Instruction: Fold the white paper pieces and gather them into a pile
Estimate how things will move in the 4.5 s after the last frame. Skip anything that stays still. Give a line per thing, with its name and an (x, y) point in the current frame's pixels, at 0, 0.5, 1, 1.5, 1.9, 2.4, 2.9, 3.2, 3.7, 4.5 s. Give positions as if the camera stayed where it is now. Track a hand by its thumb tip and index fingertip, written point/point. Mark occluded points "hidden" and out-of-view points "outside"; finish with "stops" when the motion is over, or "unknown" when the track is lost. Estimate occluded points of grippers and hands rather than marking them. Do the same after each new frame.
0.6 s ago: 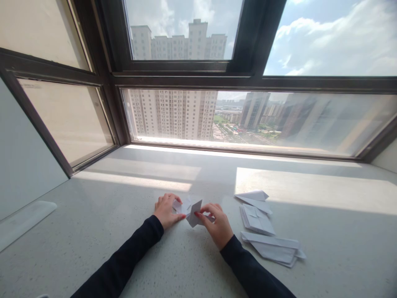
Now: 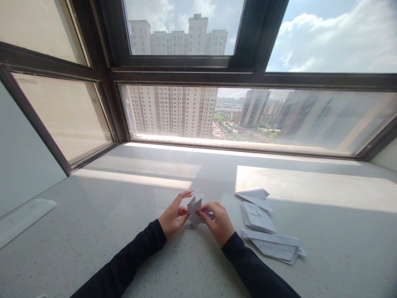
bunch of small folded white papers: (196, 212) (196, 211) (196, 211) (197, 208) (196, 212) (286, 275) (288, 267) (284, 259) stops
left hand: (191, 217)/(192, 193) (197, 220)/(195, 199) (198, 220)/(199, 211) (197, 216)/(195, 204) (196, 216)/(193, 210) (195, 212)/(198, 218) (195, 210)/(198, 222) (195, 209)/(197, 221) (195, 213)/(187, 225) (196, 218)/(188, 230)
right hand: (199, 212)/(200, 214) (197, 213)/(200, 216) (198, 214)/(200, 213) (202, 209)/(201, 208) (199, 215)/(198, 216) (283, 282)/(286, 284) (293, 274)/(298, 262) (291, 253)/(298, 249) (182, 243)/(187, 244) (184, 245)/(188, 247)

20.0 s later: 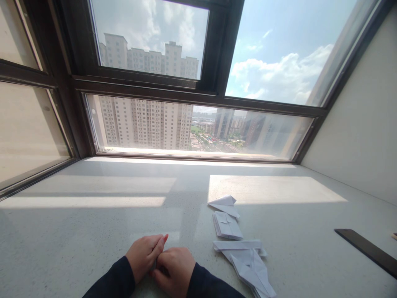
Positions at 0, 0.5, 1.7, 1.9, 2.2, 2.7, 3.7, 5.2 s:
bunch of small folded white papers: (249, 264) (249, 264) (206, 248) (200, 246) (158, 228) (151, 229) (142, 221) (141, 235)
triangular folded white paper: (224, 201) (224, 201) (222, 207) (225, 208) (231, 208) (231, 208) hidden hidden
narrow pointed folded white paper: (229, 210) (229, 210) (224, 210) (211, 212) (188, 214) (191, 207) (191, 202) hidden
stack of square folded white papers: (227, 225) (227, 225) (228, 224) (212, 228) (184, 234) (186, 223) (198, 211) hidden
long folded white paper strip: (238, 245) (238, 245) (232, 245) (207, 226) hidden hidden hidden hidden
wide boat-shaped folded white paper: (233, 254) (233, 254) (234, 254) (234, 254) (194, 266) (185, 256) (185, 256) (189, 243)
left hand: (166, 238)/(160, 257) (166, 237)/(160, 257) outside/(274, 274) (217, 266)/(222, 246) (155, 235)/(165, 210) (168, 235)/(172, 220) (159, 221)/(159, 211) (211, 250)/(206, 222)
right hand: (153, 277)/(158, 277) (153, 278)/(158, 276) (220, 213)/(218, 203) unknown

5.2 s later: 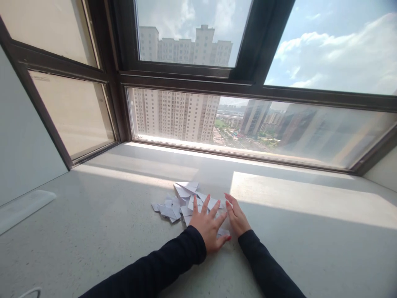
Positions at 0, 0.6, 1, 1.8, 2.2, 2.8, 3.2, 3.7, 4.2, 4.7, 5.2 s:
wide boat-shaped folded white paper: (210, 227) (156, 206) (153, 209) stops
left hand: (230, 239)/(227, 213) (175, 203)/(176, 186) (198, 218)/(192, 222) (197, 222)/(189, 227) stops
right hand: (227, 204)/(224, 195) (216, 208)/(213, 212) (208, 214)/(213, 228) (209, 216)/(215, 231) (209, 216)/(215, 230) (209, 217)/(215, 230) stops

